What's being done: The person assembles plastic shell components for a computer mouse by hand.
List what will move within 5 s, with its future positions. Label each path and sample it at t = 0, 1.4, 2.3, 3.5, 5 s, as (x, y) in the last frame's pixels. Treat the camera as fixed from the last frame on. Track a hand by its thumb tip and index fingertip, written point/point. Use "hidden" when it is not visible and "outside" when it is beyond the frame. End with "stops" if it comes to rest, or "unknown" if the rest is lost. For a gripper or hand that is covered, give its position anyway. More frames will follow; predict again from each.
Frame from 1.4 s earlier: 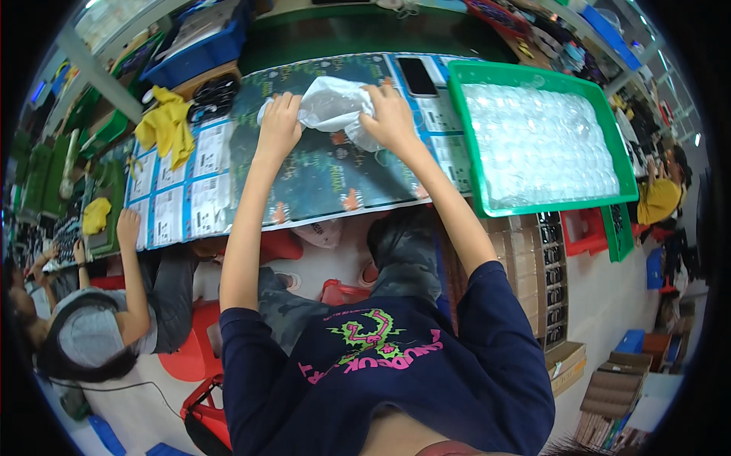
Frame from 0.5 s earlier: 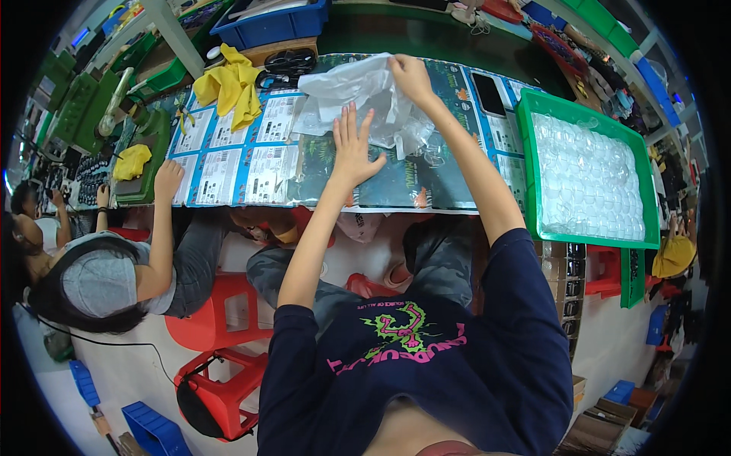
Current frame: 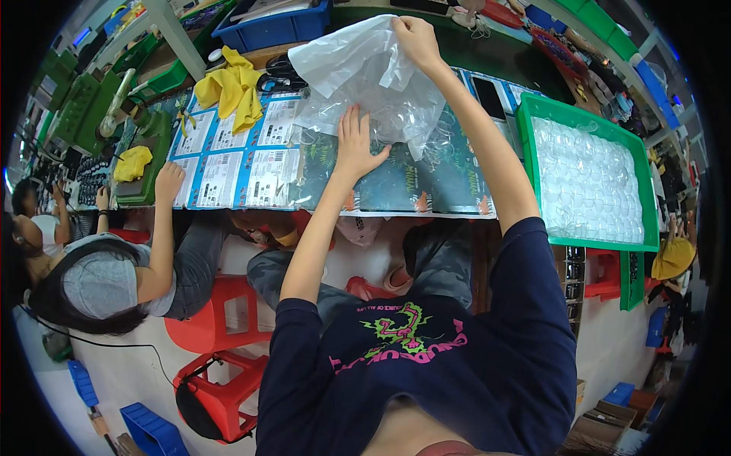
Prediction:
white plastic sheet: (363, 74) (453, 231) (365, 228) hidden hidden
left hand: (388, 146)/(369, 111) (437, 233)/(434, 214) (371, 206)/(379, 198) (386, 254)/(388, 240) (381, 271)/(384, 262)
right hand: (395, 18)/(394, 25) (451, 200)/(427, 188) (394, 286)/(402, 258) (578, 204)/(601, 208) (540, 228)/(556, 209)

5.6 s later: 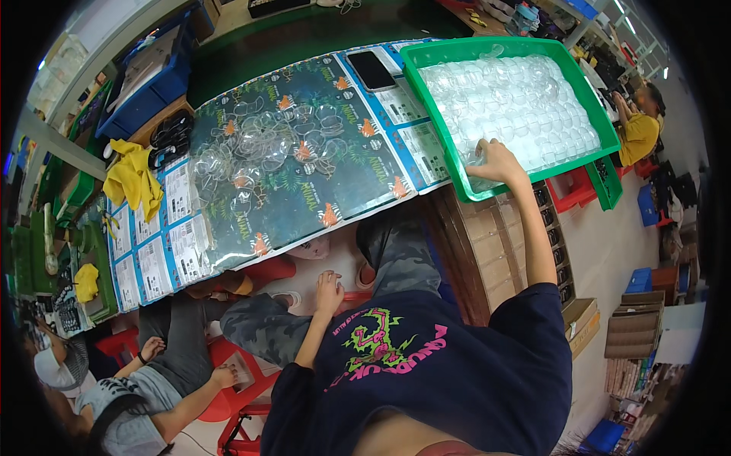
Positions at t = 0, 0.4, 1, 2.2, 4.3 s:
left hand: (339, 285)/(339, 276) (338, 286)/(337, 279) (336, 286)/(336, 279) (307, 257)/(299, 245) unknown
right hand: (468, 169)/(482, 152) (470, 159)/(483, 155) (456, 71)/(458, 75) (486, 112)/(518, 111) (457, 140)/(473, 131)

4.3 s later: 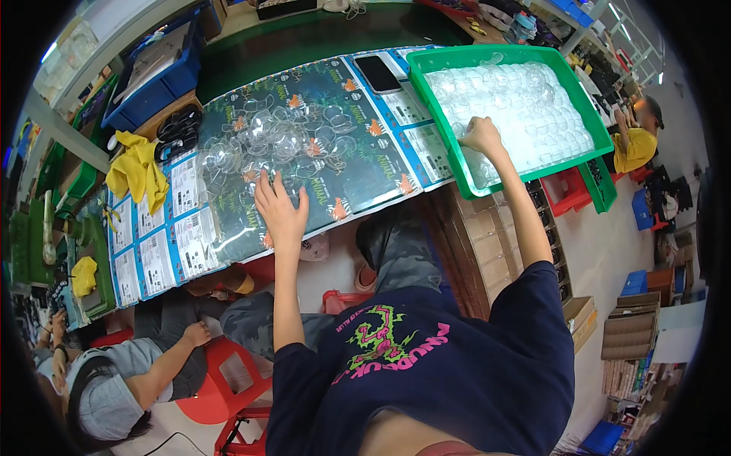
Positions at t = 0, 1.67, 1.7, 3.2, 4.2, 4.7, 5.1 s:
green tray of clear parts: (507, 116) (509, 116) (509, 117) (537, 89) stops
black plastic shell: hidden hidden hidden hidden (509, 328) (521, 323) (522, 244)
right hand: (458, 141)/(473, 133) (458, 160)/(464, 149) (459, 160)/(464, 150) (494, 245)/(505, 242) (512, 312)/(521, 315) (523, 304)/(528, 315) (516, 237)/(528, 242)

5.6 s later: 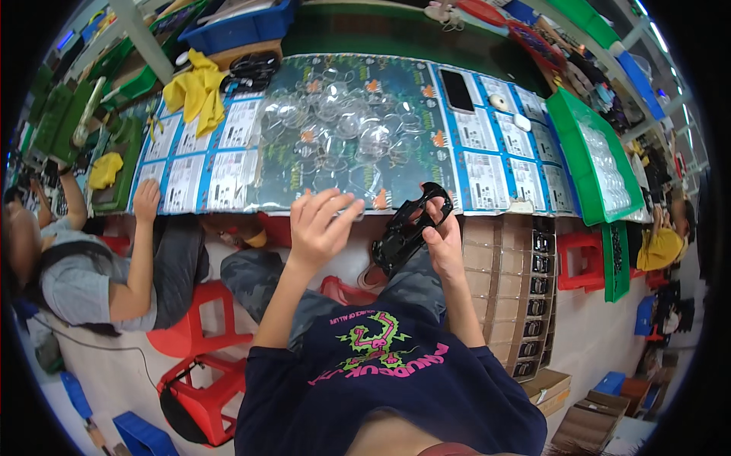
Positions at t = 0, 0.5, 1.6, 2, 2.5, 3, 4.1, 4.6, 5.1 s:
black plastic shell: (411, 228) (412, 242) (414, 256) (415, 252) (423, 254) (376, 235) (381, 243) (377, 244) (314, 221)
clear plastic window insert: (343, 207) (398, 265) (404, 267) (424, 266) (429, 279) (385, 262) (390, 262) (385, 264) (317, 238)
left hand: (345, 210)/(358, 199) (375, 265)/(373, 267) (406, 292)/(408, 251) (419, 303)/(429, 279) (431, 318)/(409, 246) (378, 239)/(373, 221) (385, 249)/(377, 225) (381, 252)/(372, 224) (312, 217)/(301, 205)
right hand: (421, 229)/(429, 189) (409, 274)/(436, 212) (418, 294)/(445, 268) (411, 277)/(455, 273) (408, 277)/(455, 278) (405, 264)/(409, 216) (398, 257)/(396, 237) (392, 258)/(390, 237) (397, 266)/(404, 239)

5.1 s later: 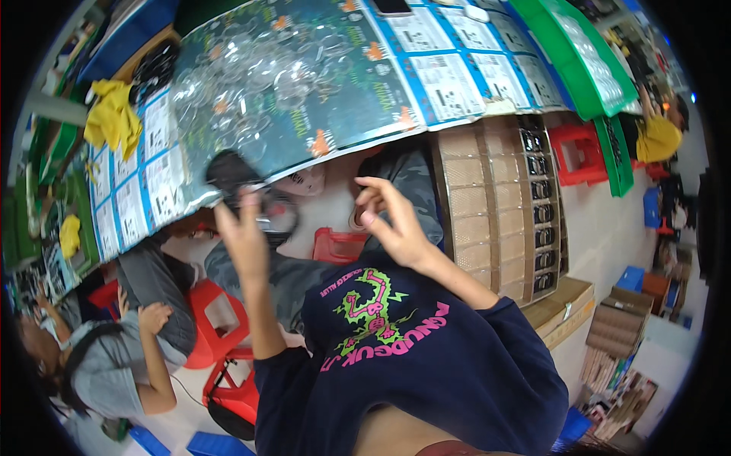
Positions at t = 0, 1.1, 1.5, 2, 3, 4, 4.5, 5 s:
black plastic shell: (251, 198) (133, 204) (133, 204) (133, 204) (133, 204) hidden hidden hidden
black plastic shell: (545, 282) (548, 265) (545, 204) (310, 275) (391, 264) (366, 253) (354, 257) (385, 259)
clear plastic window insert: (270, 211) (112, 215) hidden hidden hidden hidden hidden hidden
clear plastic window insert: hidden hidden hidden hidden hidden (220, 178) (341, 276) (399, 307)
left hand: (249, 194)/(237, 184) outside unknown
right hand: (362, 218)/(363, 183) (548, 249)/(557, 268) (546, 196)/(558, 201) (315, 271)/(315, 237) (399, 246)/(381, 245) (382, 227)/(349, 230) (341, 289)/(390, 238) (382, 290)/(413, 255)

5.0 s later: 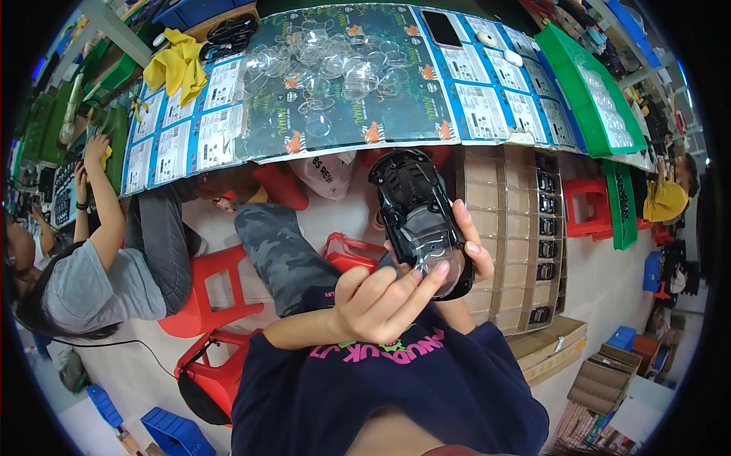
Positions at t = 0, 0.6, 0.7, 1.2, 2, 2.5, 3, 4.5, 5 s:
black plastic shell: (420, 222) (385, 205) (386, 204) (383, 209) (381, 207) (378, 203) (378, 200) (383, 198) (374, 195)
clear plastic window insert: (433, 251) (400, 230) (396, 227) (396, 230) (393, 227) (391, 227) (392, 231) (391, 218) (380, 214)
left hand: (432, 290)/(435, 264) (391, 207)/(384, 177) (391, 207)/(384, 176) (388, 205)/(388, 187) (386, 201)/(385, 187) (381, 193)/(382, 182) (386, 193)/(387, 182) (385, 199)/(379, 179) (377, 191)/(371, 176)
right hand: (413, 250)/(445, 220) (382, 259)/(432, 199) (406, 241)/(410, 197) (408, 220)/(406, 200) (405, 215)/(399, 198) (403, 211)/(401, 194) (403, 207)/(396, 198) (398, 215)/(402, 214) (390, 219)/(397, 211)

